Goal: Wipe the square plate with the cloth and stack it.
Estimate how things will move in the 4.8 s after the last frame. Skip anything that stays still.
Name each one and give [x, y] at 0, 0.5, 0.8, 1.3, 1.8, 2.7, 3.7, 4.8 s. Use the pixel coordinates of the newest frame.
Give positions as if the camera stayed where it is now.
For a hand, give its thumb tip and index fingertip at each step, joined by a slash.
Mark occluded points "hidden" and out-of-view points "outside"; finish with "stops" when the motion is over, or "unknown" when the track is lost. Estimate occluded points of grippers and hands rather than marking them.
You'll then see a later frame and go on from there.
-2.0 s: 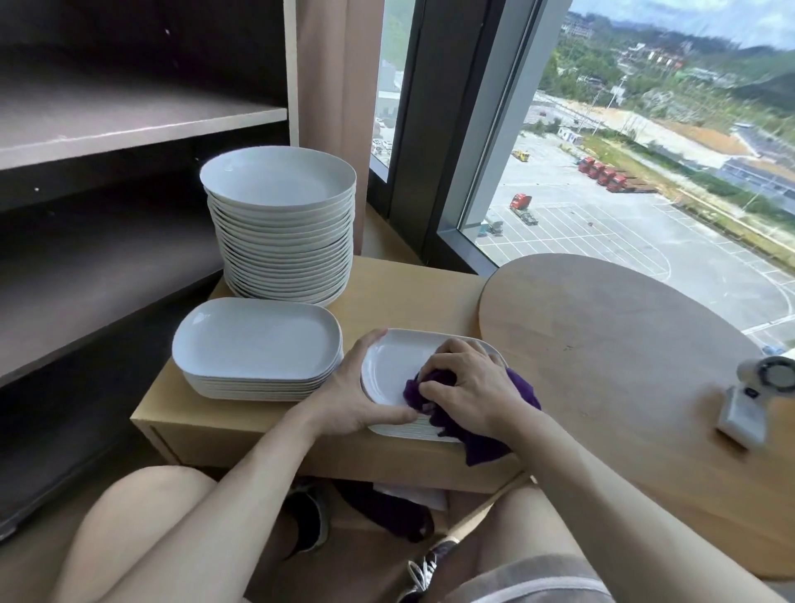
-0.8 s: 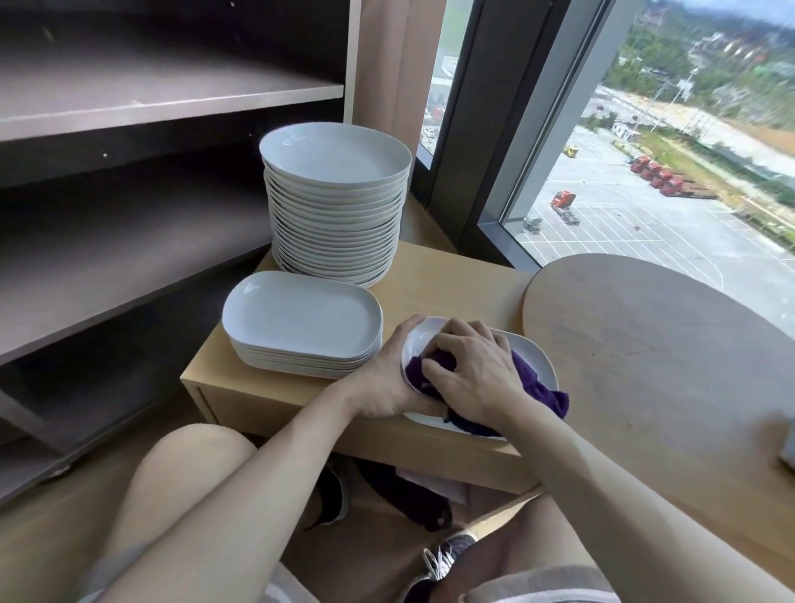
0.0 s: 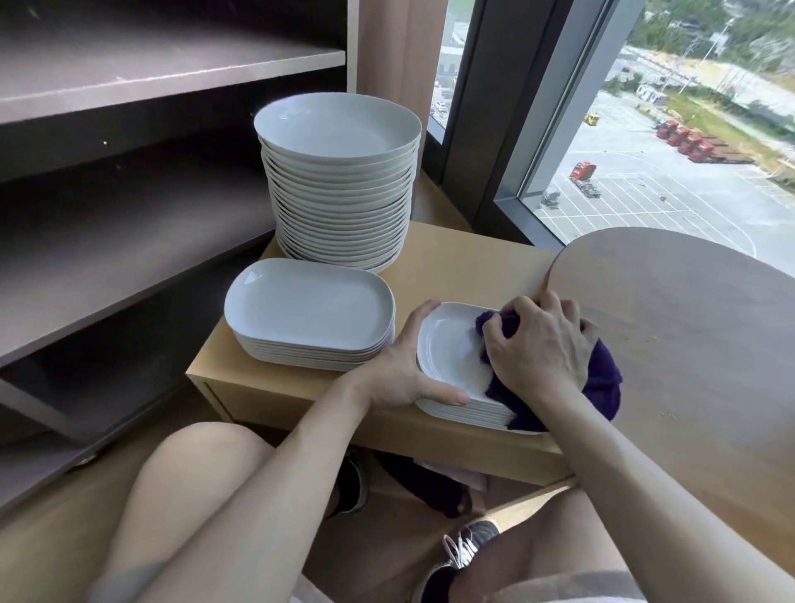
purple cloth: [556, 370] [513, 370] [531, 386] [528, 372] [510, 371] [552, 409] [543, 394] [536, 409]
white rounded rectangular plate: [492, 353] [500, 355] [497, 352] [491, 349] [499, 354] [490, 349] [497, 326] [296, 295]
left hand: [462, 397]/[439, 300] [453, 406]/[439, 306] [464, 402]/[440, 301] [460, 398]/[437, 300] [460, 401]/[438, 300] [471, 395]/[444, 309] [449, 316]/[468, 299] [255, 290]/[203, 280]
right hand: [496, 312]/[504, 319] [432, 326]/[439, 331] [463, 352]/[464, 348] [466, 330]/[486, 317] [437, 349]/[437, 319] [515, 375]/[516, 349] [526, 361]/[521, 337] [510, 373]/[510, 350]

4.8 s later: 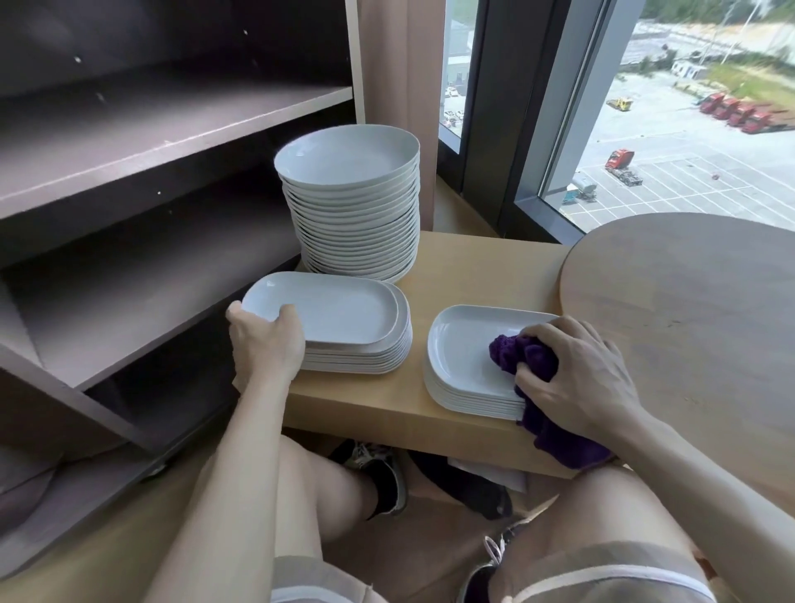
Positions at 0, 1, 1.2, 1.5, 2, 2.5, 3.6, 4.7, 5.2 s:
purple cloth: [547, 398] [581, 380] [561, 361] [512, 364] [519, 384] [578, 381] [545, 394] [513, 354] [561, 380]
white rounded rectangular plate: [499, 352] [494, 347] [488, 348] [486, 352] [491, 353] [484, 351] [497, 358] [491, 333] [499, 345]
left hand: [283, 306]/[240, 301] [456, 381]/[433, 314] [458, 378]/[434, 314] [449, 379]/[457, 324] [451, 380]/[443, 325] [451, 380]/[441, 313] [440, 360]/[447, 317] [447, 349]/[450, 300] [446, 358]/[438, 310]
right hand: [518, 364]/[518, 343] [531, 335]/[543, 321] [505, 325]/[513, 309] [445, 325]/[446, 311] [456, 364]/[445, 358] [522, 350]/[524, 344] [475, 361]/[481, 376] [439, 312]/[444, 328] [504, 332]/[501, 346]

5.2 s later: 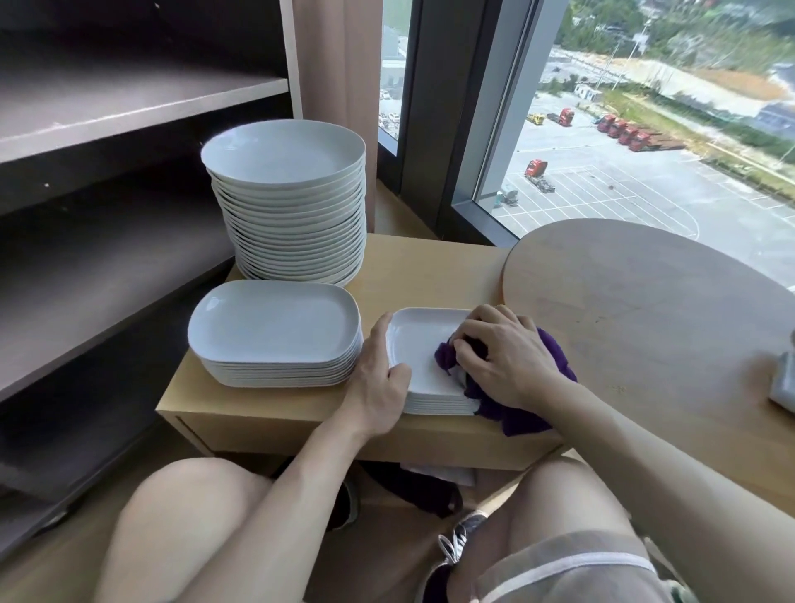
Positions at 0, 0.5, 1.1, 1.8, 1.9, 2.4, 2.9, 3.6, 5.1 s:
purple cloth: [512, 379] [498, 358] [472, 367] [502, 360] [498, 360] [464, 366] [479, 370] [516, 397] [507, 407]
white rounded rectangular plate: [460, 352] [453, 349] [459, 349] [453, 351] [452, 351] [459, 351] [458, 353] [452, 348] [318, 316]
left hand: [402, 366]/[390, 316] [400, 363]/[391, 314] [401, 356]/[396, 314] [401, 361]/[401, 310] [402, 359]/[400, 310] [404, 353]/[395, 310] [397, 362]/[397, 309] [407, 368]/[411, 328] [243, 328]/[228, 296]
right hand: [458, 336]/[454, 349] [438, 306]/[441, 319] [402, 340]/[401, 350] [445, 308]/[448, 320] [436, 308]/[441, 317] [405, 337]/[407, 332] [432, 349]/[441, 322] [490, 367]/[490, 343] [474, 376]/[479, 350]

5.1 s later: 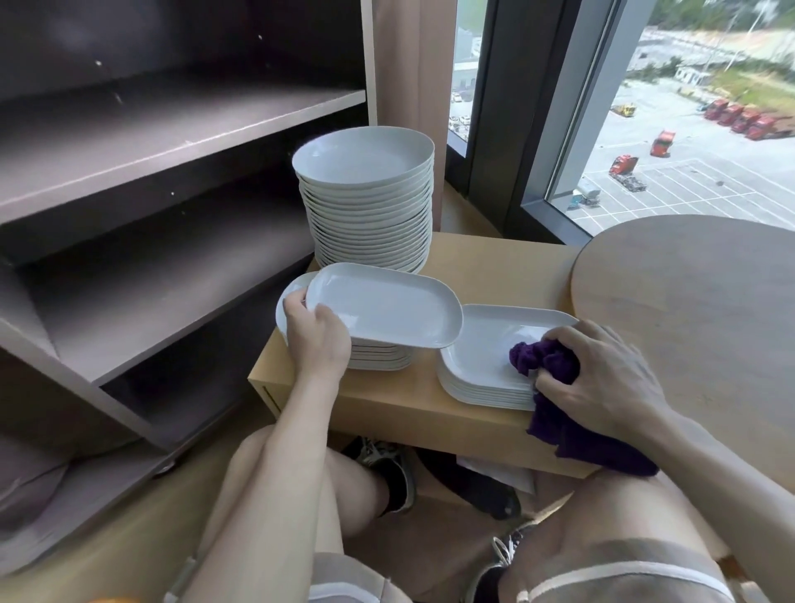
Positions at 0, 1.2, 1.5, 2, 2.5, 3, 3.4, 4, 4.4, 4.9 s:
purple cloth: [569, 404] [568, 403] [566, 404] [595, 377] [548, 358] [541, 369] [608, 379] [535, 349] [527, 371] [585, 381]
white rounded rectangular plate: [384, 305] [346, 305] stops
left hand: [320, 311]/[309, 283] [434, 332]/[418, 297] [491, 384]/[459, 312] [495, 383]/[443, 303] [484, 388]/[468, 304] [488, 389]/[450, 305] [484, 386]/[453, 307] [483, 388]/[457, 310] [479, 387]/[447, 309] [488, 386]/[455, 310]
right hand: [534, 370]/[541, 345] [534, 371]/[540, 349] [536, 367]/[541, 349] [550, 329]/[569, 308] [495, 325]/[492, 303] [490, 367]/[459, 363] [569, 368]/[534, 360] [466, 337]/[462, 311] [469, 357]/[453, 344] [532, 350]/[536, 325]

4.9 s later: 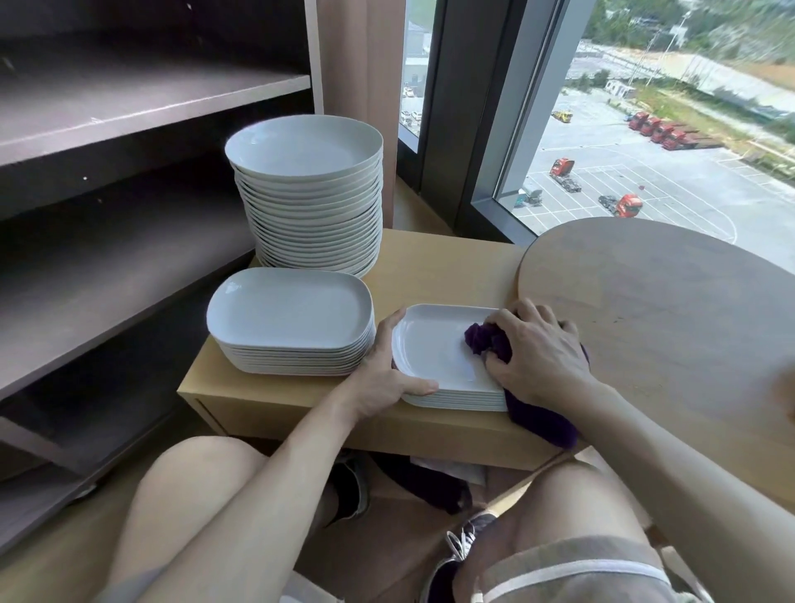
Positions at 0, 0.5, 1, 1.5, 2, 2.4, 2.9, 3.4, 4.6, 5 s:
purple cloth: [532, 379] [508, 360] [479, 374] [539, 387] [499, 365] [478, 368] [502, 388] [506, 381] [513, 395] [514, 397]
white rounded rectangular plate: [467, 348] [464, 348] [471, 346] [467, 348] [466, 348] [468, 346] [470, 340] [472, 321] [338, 303] [313, 297]
left hand: [440, 389]/[407, 311] [436, 389]/[404, 310] [437, 396]/[406, 306] [438, 389]/[407, 305] [438, 389]/[395, 304] [433, 392]/[402, 309] [437, 381]/[407, 313] [436, 351]/[421, 291] [277, 313]/[290, 269] [248, 311]/[226, 286]
right hand: [483, 350]/[486, 325] [444, 320]/[456, 309] [405, 337]/[403, 349] [475, 347]/[479, 359] [437, 307]/[442, 314] [401, 329]/[406, 341] [447, 357]/[453, 335] [482, 362]/[482, 334] [470, 365]/[471, 343] [469, 363]/[470, 343]

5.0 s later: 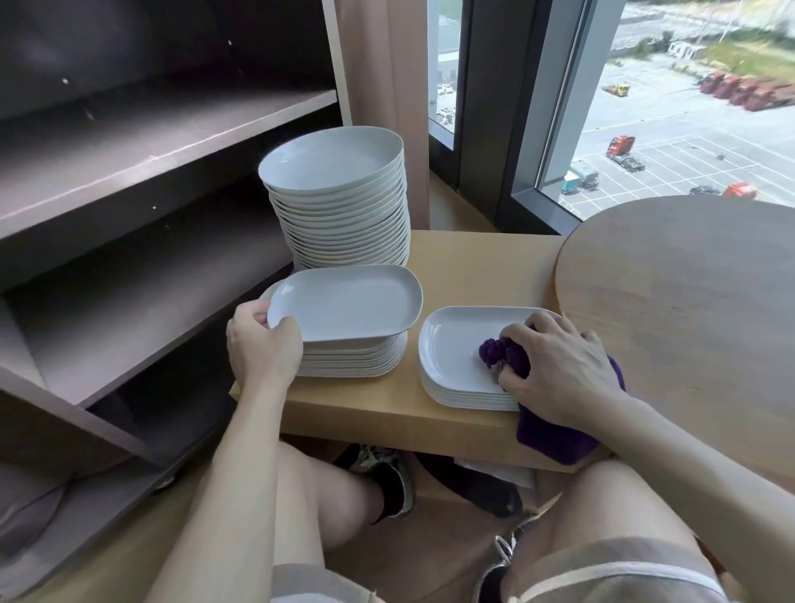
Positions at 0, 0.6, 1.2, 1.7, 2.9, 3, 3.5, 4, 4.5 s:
purple cloth: [549, 395] [552, 395] [548, 383] [564, 375] [511, 393] [525, 395] [569, 381] [548, 368] [493, 378]
white rounded rectangular plate: [344, 302] [346, 305] [317, 311] stops
left hand: [283, 318]/[264, 296] [440, 364]/[436, 309] [473, 375]/[447, 316] [478, 387]/[423, 318] [459, 386]/[424, 320] [458, 386]/[426, 319] [455, 387]/[424, 317] [454, 385]/[432, 317] [448, 389]/[425, 318]
right hand: [498, 361]/[500, 341] [494, 358]/[500, 341] [510, 348]/[519, 327] [526, 341]/[533, 315] [458, 369]/[445, 365] [473, 369]/[461, 366] [522, 337]/[522, 328] [499, 318]/[516, 314] [429, 342]/[436, 339]

